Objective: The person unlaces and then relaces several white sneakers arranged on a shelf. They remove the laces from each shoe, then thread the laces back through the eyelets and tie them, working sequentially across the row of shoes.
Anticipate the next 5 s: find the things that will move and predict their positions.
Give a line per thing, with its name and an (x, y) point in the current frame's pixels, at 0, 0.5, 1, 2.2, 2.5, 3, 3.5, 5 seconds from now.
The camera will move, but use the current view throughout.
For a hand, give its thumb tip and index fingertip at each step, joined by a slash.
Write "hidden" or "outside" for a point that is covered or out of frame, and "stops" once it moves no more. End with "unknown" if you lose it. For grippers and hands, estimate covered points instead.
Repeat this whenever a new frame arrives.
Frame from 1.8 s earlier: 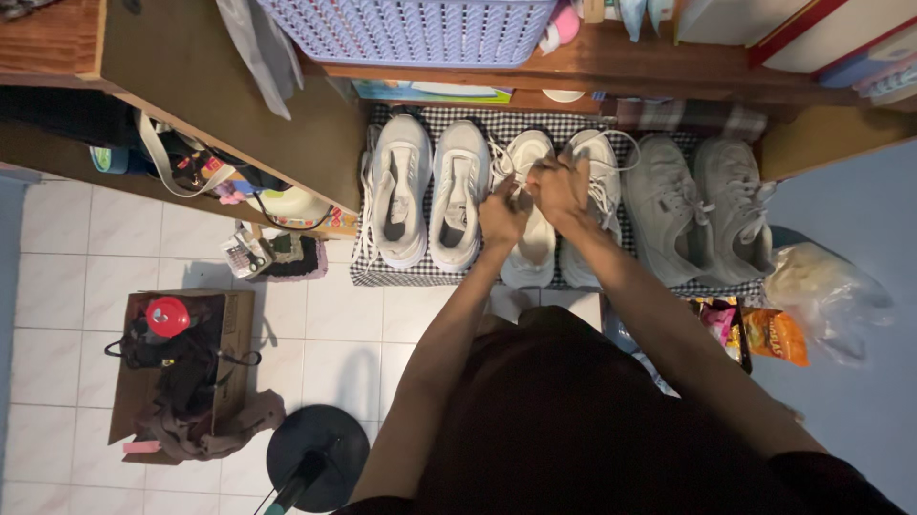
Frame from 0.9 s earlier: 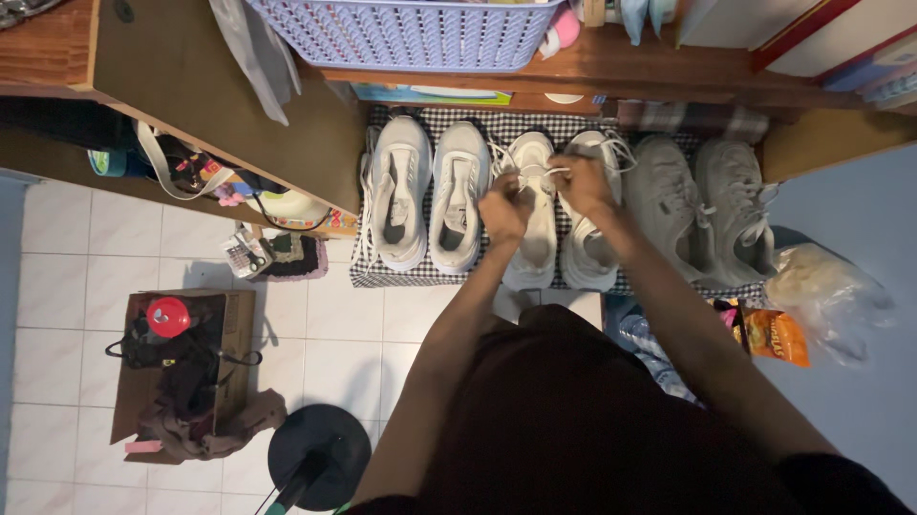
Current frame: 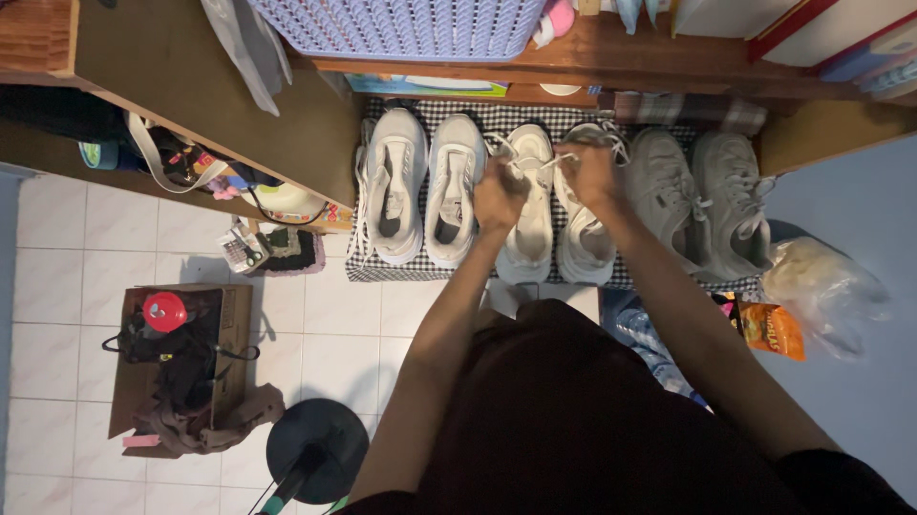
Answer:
white shoelace: (552, 160) (547, 160) (544, 162) (562, 161) (561, 150) (583, 158) (563, 165) (589, 142)
left hand: (524, 184)/(507, 162) (519, 180)/(488, 153) (522, 182)/(498, 160) (524, 183)/(512, 157) (519, 183)/(508, 156) (519, 186)/(508, 165) stops
right hand: (560, 162)/(559, 152) (582, 155)/(582, 152) (544, 170)/(543, 168) (597, 165)/(593, 165) (546, 168)/(545, 167) (623, 156)/(628, 160) (575, 169)/(574, 176) (574, 164)/(568, 168)

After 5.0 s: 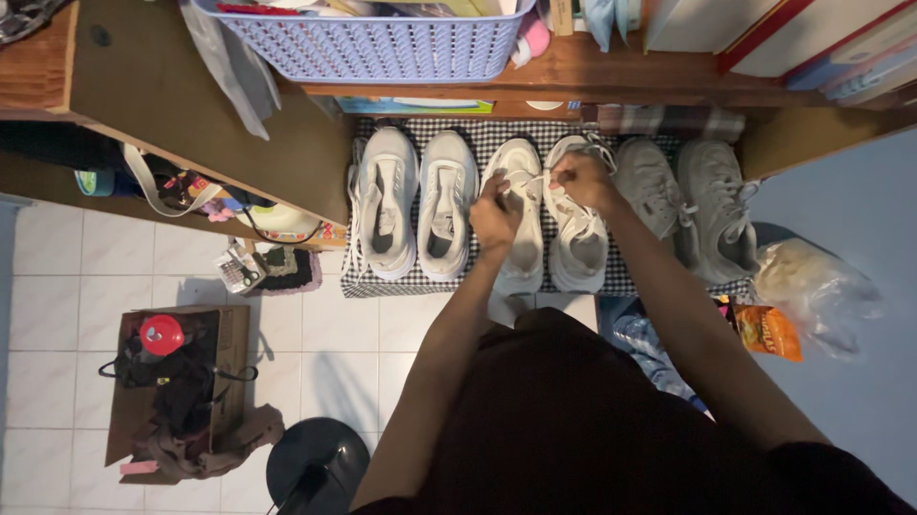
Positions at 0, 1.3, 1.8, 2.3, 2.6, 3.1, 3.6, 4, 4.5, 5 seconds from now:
white shoelace: (576, 152) (588, 145) (564, 179) (550, 185) (529, 187) (496, 183) (476, 200) (474, 199) (482, 197) (482, 197)
white shoelace: (577, 219) (577, 219) (577, 219) (577, 219) (577, 219) (577, 219) (577, 219) (577, 219) (577, 219) (611, 209)
left hand: (504, 194)/(501, 172) (593, 182)/(560, 114) (523, 163)/(578, 178) (559, 189)/(555, 179) (541, 203)/(542, 203) (491, 212)/(501, 210) (472, 246)/(467, 239) (461, 249)/(462, 245) (498, 235)/(494, 221) (584, 218)/(594, 205)
right hand: (562, 174)/(557, 177) (603, 154)/(601, 151) (634, 129)/(575, 136) (591, 134)/(539, 168) (549, 174)/(527, 186) (502, 170)/(493, 173) (473, 168)/(477, 169) (472, 164)/(480, 169) (545, 132)/(536, 131) (600, 219)/(599, 205)

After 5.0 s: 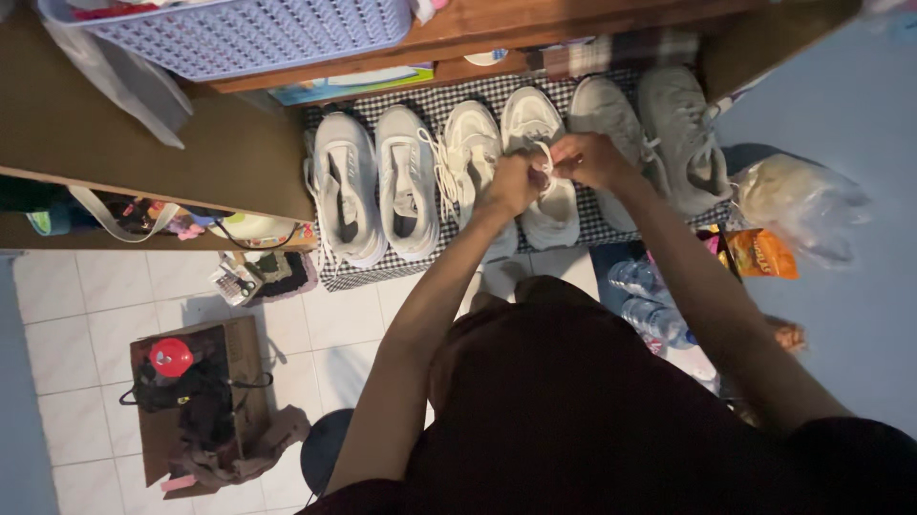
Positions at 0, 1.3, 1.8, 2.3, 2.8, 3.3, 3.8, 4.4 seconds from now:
white shoelace: (543, 160) (563, 162) (569, 163) (576, 163) (574, 155) (572, 169) (598, 158) (564, 164)
left hand: (539, 174)/(546, 160) (552, 167)/(554, 161) (543, 172)/(540, 168) (532, 157)/(530, 157) (516, 159)/(512, 140) (550, 186)/(548, 147) (557, 178)/(555, 169) (553, 159)/(552, 167)
right hand: (556, 173)/(553, 158) (557, 167)/(557, 159) (564, 171)/(561, 157) (567, 151)/(560, 151) (595, 155)/(600, 149) (561, 176)/(561, 177) (608, 126)/(601, 134) (560, 183)/(561, 170)

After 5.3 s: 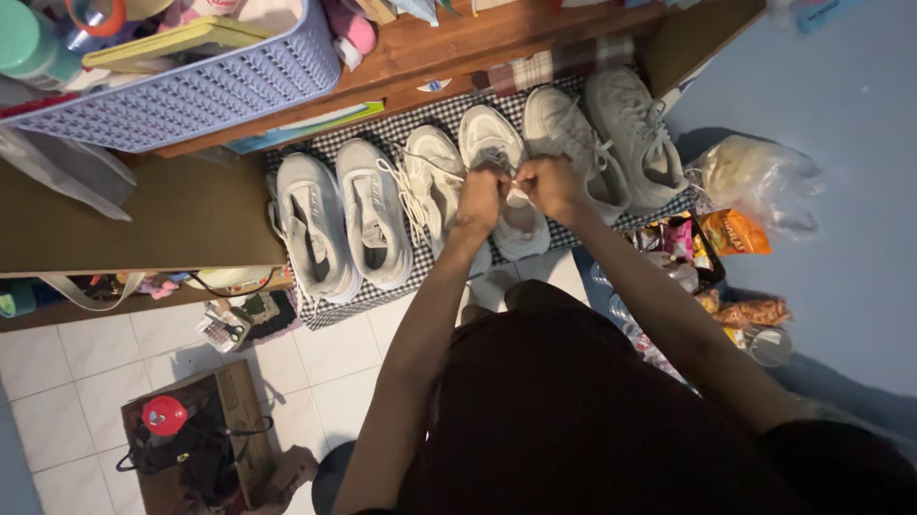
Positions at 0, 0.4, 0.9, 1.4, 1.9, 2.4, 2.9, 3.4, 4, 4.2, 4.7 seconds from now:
white shoelace: (507, 177) (506, 170) (500, 171) (500, 169) (512, 168) (530, 168) (500, 168) (495, 157) (509, 167) (497, 163) (494, 168)
left hand: (502, 185)/(507, 183) (484, 154)/(495, 158) (372, 150)/(385, 149) (440, 157)/(429, 166) (494, 194)/(466, 173) (525, 188)/(529, 174) (469, 167)/(465, 160) (518, 180)/(520, 173) (492, 185)/(495, 176) (518, 182)/(520, 177) (456, 181)/(457, 171)
right hand: (515, 184)/(517, 179) (525, 176)/(519, 175) (610, 74)/(604, 78) (560, 132)/(576, 107) (543, 175)/(560, 150) (537, 185)/(549, 158) (536, 183)/(549, 164) (536, 183)/(550, 167) (534, 184)/(547, 167) (535, 183)/(554, 167) (535, 183)/(541, 178)

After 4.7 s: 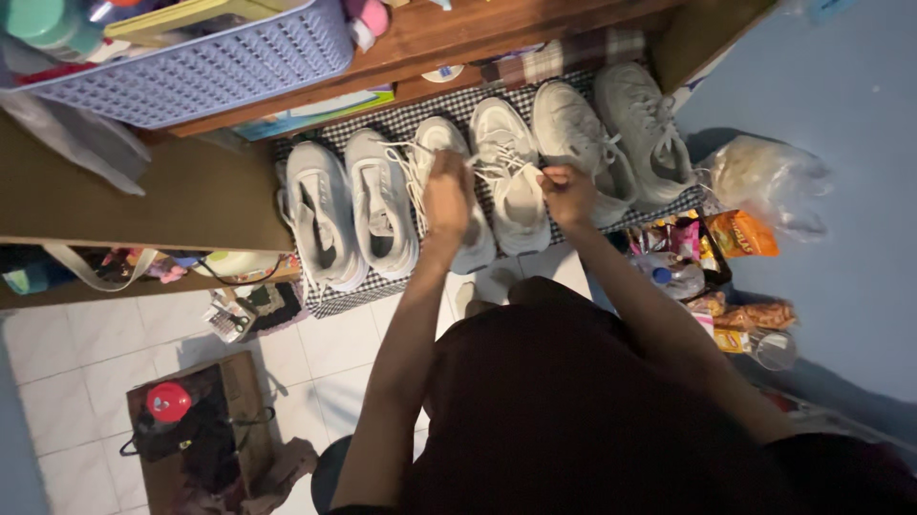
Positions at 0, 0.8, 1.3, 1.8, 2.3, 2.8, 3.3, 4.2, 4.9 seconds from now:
white shoelace: (500, 163) (513, 168) (498, 171) (508, 168) (523, 159) (526, 152) (529, 160) (520, 161) (496, 164)
left hand: (462, 175)/(463, 166) (496, 193)/(472, 187) (495, 191)/(473, 186) (492, 189)/(486, 182) (493, 190)/(486, 180) (515, 178)/(518, 166) (515, 167)/(520, 149) (518, 171)/(521, 158) (461, 183)/(457, 167)
right hand: (540, 180)/(546, 176) (561, 155)/(565, 157) (514, 178)/(517, 171) (538, 155)/(539, 131) (575, 129)/(584, 122) (525, 190)/(533, 172) (541, 178)/(547, 173) (537, 176)/(543, 171) (535, 179)/(540, 169)

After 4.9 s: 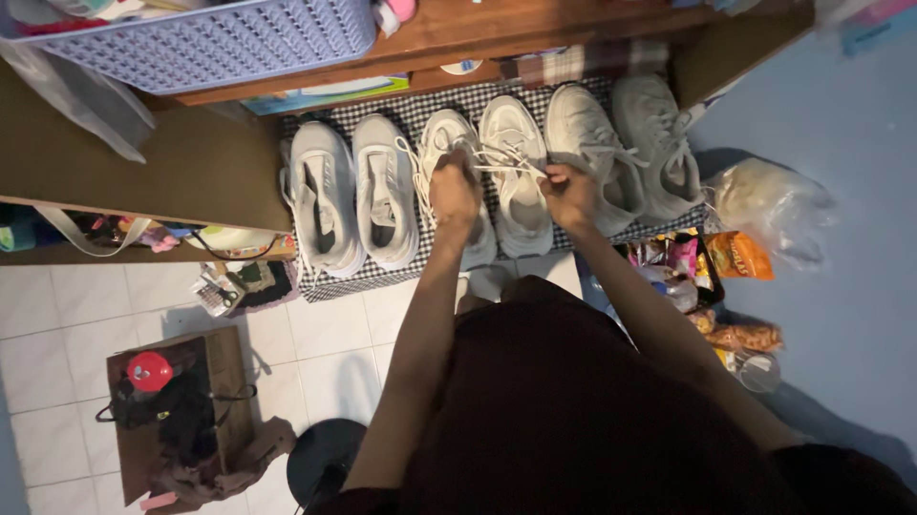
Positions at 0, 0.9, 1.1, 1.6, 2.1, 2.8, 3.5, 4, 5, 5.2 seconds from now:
white shoelace: (507, 163) (514, 153) (520, 158) (514, 150) (522, 160) (517, 159) (535, 158) (560, 129) (525, 148) (536, 151)
left hand: (470, 178)/(468, 161) (520, 199)/(507, 162) (511, 174)/(485, 160) (508, 176)/(484, 166) (506, 181)/(495, 163) (507, 182)/(489, 160) (500, 182)/(499, 168) (515, 162)/(509, 141) (487, 138)/(482, 137) (523, 156)/(525, 152)
right hand: (544, 183)/(551, 173) (525, 174)/(523, 166) (537, 162)/(536, 152) (519, 171)/(520, 164) (550, 163)/(551, 139) (524, 174)/(526, 170) (579, 162)/(582, 150) (617, 97)/(625, 86) (543, 174)/(549, 164) (541, 172)/(548, 161)

